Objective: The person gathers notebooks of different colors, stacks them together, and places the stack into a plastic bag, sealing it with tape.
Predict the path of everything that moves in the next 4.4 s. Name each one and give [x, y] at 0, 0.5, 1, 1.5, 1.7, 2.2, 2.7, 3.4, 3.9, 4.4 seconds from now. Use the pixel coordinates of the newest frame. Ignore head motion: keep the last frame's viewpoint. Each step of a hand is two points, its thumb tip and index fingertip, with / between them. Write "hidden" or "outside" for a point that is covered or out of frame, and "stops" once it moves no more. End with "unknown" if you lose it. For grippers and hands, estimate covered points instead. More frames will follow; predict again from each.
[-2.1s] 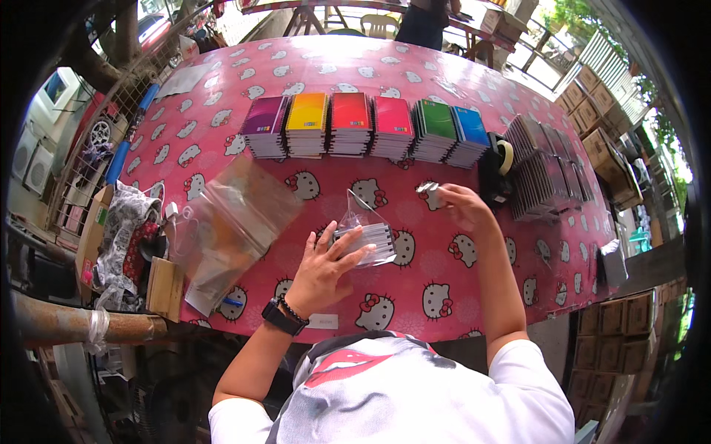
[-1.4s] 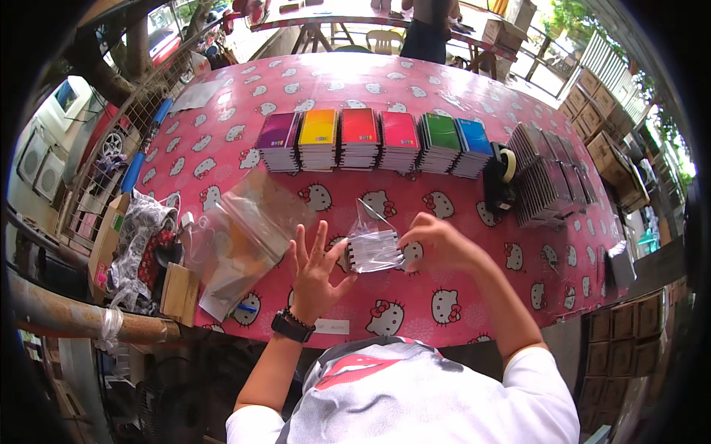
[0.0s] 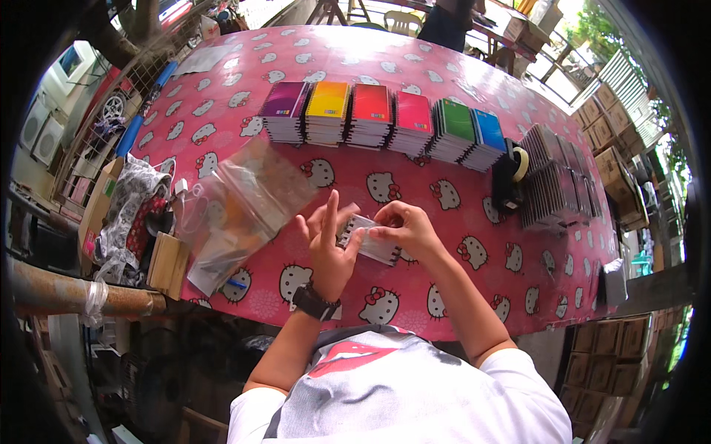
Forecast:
plastic-wrapped notebook bundle: [371, 240] [371, 241] [369, 240] [375, 238] [377, 237] [413, 229] [387, 237] [367, 231] stops
left hand: [362, 232]/[342, 197] [380, 281]/[384, 244] [384, 280]/[387, 243] [384, 285]/[387, 240] [385, 285]/[382, 234] [401, 259]/[389, 191] [379, 235]/[359, 186] [377, 257]/[341, 196] [321, 256]/[333, 235] [336, 269]/[368, 242]
right hand: [373, 230]/[378, 221] [506, 180]/[512, 179] [518, 207]/[516, 210] [372, 238]/[385, 220] [373, 225]/[381, 225] [429, 240]/[430, 225] [395, 225]/[396, 204] [380, 258]/[387, 209] [394, 267]/[379, 245] [411, 253]/[393, 225]

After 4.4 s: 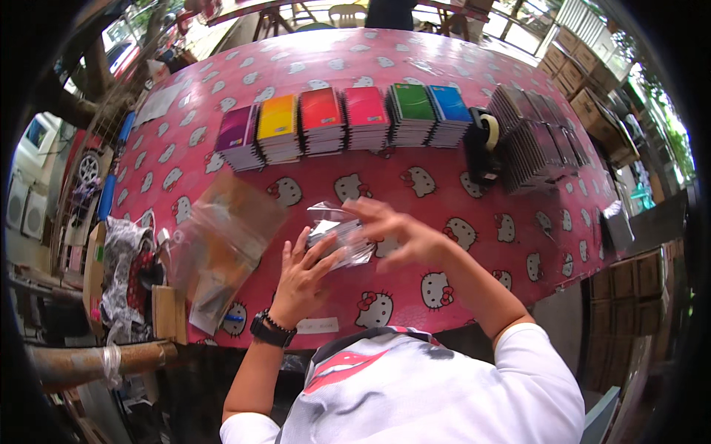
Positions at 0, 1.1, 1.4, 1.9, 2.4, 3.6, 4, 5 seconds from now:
plastic-wrapped notebook bundle: [340, 241] [345, 240] [346, 236] [343, 240] [344, 241] [347, 256] [345, 257] [351, 253]
left hand: [323, 283]/[346, 251] [341, 285]/[358, 249] [341, 286]/[355, 247] [336, 214]/[328, 193] [325, 218]/[313, 196] [336, 248]/[295, 218] [361, 293]/[356, 260] [365, 292]/[361, 254]
right hand: [392, 253]/[366, 230] [363, 212]/[369, 219] [353, 240]/[377, 213] [361, 229]/[354, 215] [350, 230]/[343, 206] [348, 255]/[352, 228] [399, 193]/[394, 187] [361, 227]/[369, 223]

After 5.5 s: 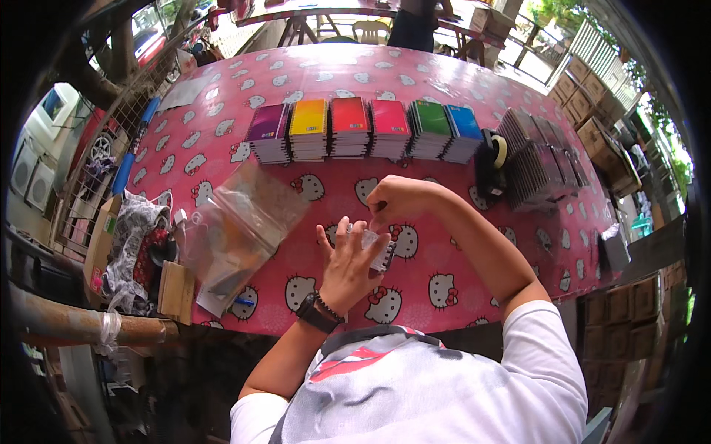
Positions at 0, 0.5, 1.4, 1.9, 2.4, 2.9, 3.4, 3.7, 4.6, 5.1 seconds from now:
plastic-wrapped notebook bundle: [371, 250] [384, 233] [552, 115] [559, 128] stops
pack of clear plastic bags: [241, 233] [241, 233] [241, 233] [241, 233] [237, 232] [223, 230] [217, 225] stops
single clear plastic bag: hidden hidden hidden hidden [211, 271] [403, 145] [335, 220] [342, 218] [326, 223] [321, 219]
left hand: [378, 275]/[388, 236] [393, 239]/[377, 188] [389, 249]/[368, 229] [325, 306]/[323, 299] [216, 283]/[206, 283] [179, 249]/[158, 241] [302, 248]/[287, 237] [291, 253]/[279, 241] [367, 257]/[371, 241] [350, 242]/[346, 223]
right hand: [374, 232]/[381, 220] [397, 258]/[410, 223] [551, 123]/[560, 111] [287, 273]/[278, 268] [245, 261]/[244, 260] [470, 162]/[461, 160] [320, 273]/[315, 257] [378, 265]/[379, 241] [287, 144]/[283, 132] [283, 140]/[281, 137]

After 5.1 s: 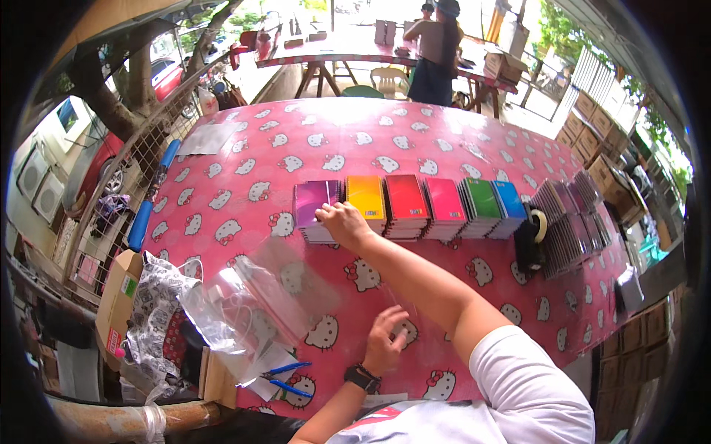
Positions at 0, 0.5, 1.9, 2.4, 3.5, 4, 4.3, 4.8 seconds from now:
single clear plastic bag: [383, 316] [432, 327] stops
purple spiral notebooks: [317, 202] [365, 304] [398, 322] [382, 329] hidden hidden hidden hidden
yellow spiral notebooks: [366, 196] [366, 196] [368, 192] [399, 317] [402, 312] [404, 313] [403, 315] [380, 297]
red spiral notebooks: [405, 196] [405, 196] [405, 196] [405, 196] [397, 320] [400, 322] [399, 324] [396, 326]
pink spiral notebook: [444, 200] [444, 200] [444, 200] [444, 200] [439, 198] [449, 253] [423, 281] [411, 308]
left hand: [404, 330]/[401, 312] [362, 309]/[357, 297] [387, 311]/[383, 310] [392, 320]/[386, 313] [391, 320]/[384, 313] [390, 320]/[384, 314] [388, 317]/[384, 314] [395, 316]/[378, 315]
right hand: [328, 219]/[325, 215] [363, 234]/[365, 215] [390, 195]/[389, 189] [408, 240]/[411, 226] [435, 222]/[437, 211] [473, 238]/[467, 224] [453, 274]/[453, 263] [426, 329]/[434, 315]

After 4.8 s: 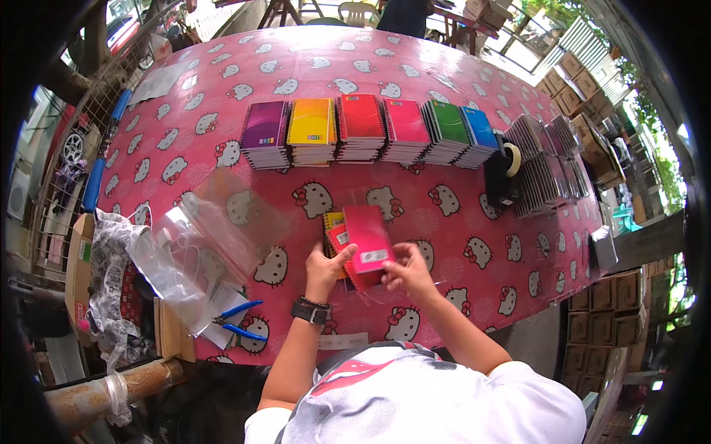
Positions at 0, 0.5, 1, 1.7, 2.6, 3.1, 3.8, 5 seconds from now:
yellow spiral notebooks: [334, 225] [333, 223] [332, 224] hidden hidden [358, 211] hidden hidden
red spiral notebooks: [351, 258] [355, 251] [347, 258] [373, 281] hidden hidden hidden hidden
pink spiral notebook: [368, 236] [365, 244] [364, 243] [378, 262] [378, 232] [423, 237] hidden hidden
green spiral notebook: [447, 122] [449, 119] [452, 118] [355, 244] [360, 226] [391, 247] hidden hidden
blue spiral notebook: [479, 128] [479, 128] [479, 128] [476, 123] [349, 254] [377, 275] [404, 281] [385, 246]
left hand: [351, 246]/[334, 246] [350, 251]/[335, 243] [347, 244]/[336, 242] [349, 249]/[330, 241] [350, 249]/[333, 236] [372, 280]/[351, 239] [392, 280]/[371, 244] [384, 240]/[336, 231]
right hand: [386, 261]/[395, 246] [435, 145]/[433, 131] [464, 128]/[471, 128] [466, 136]/[481, 130] [372, 258]/[379, 242] [411, 288]/[418, 224] [399, 282]/[396, 238] [400, 265]/[391, 248]

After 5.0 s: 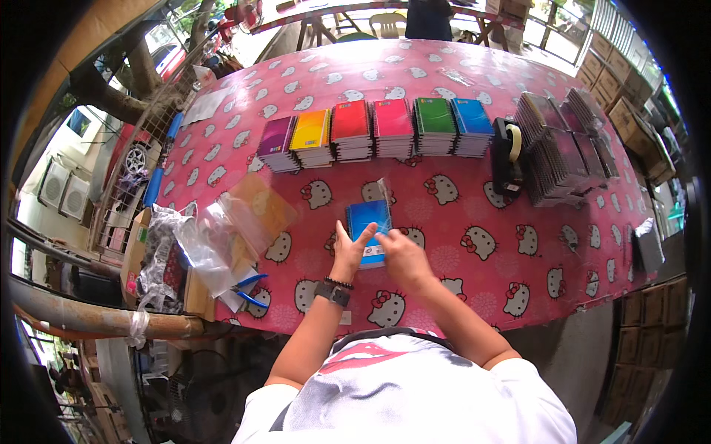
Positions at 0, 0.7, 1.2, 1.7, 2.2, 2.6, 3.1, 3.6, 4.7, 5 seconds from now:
single clear plastic bag: [374, 228] [375, 231] [371, 229] [373, 229] [369, 229] [371, 233] [371, 234] [360, 237] [367, 229] [367, 230]
left hand: [375, 227]/[343, 223] [380, 238]/[347, 217] [369, 256]/[343, 224] [368, 267]/[338, 230] [336, 231]/[336, 224] [346, 229]/[344, 223] [338, 232]/[326, 224] [337, 256]/[333, 243] [357, 246]/[358, 226] [360, 248]/[351, 217]
right hand: [391, 252]/[382, 235] [352, 181]/[357, 174] [379, 235]/[389, 216] [382, 238]/[390, 212] [373, 243]/[382, 208] [374, 245]/[372, 213] [378, 249]/[375, 217] [365, 243]/[365, 224] [372, 244]/[367, 231] [378, 266]/[374, 213]

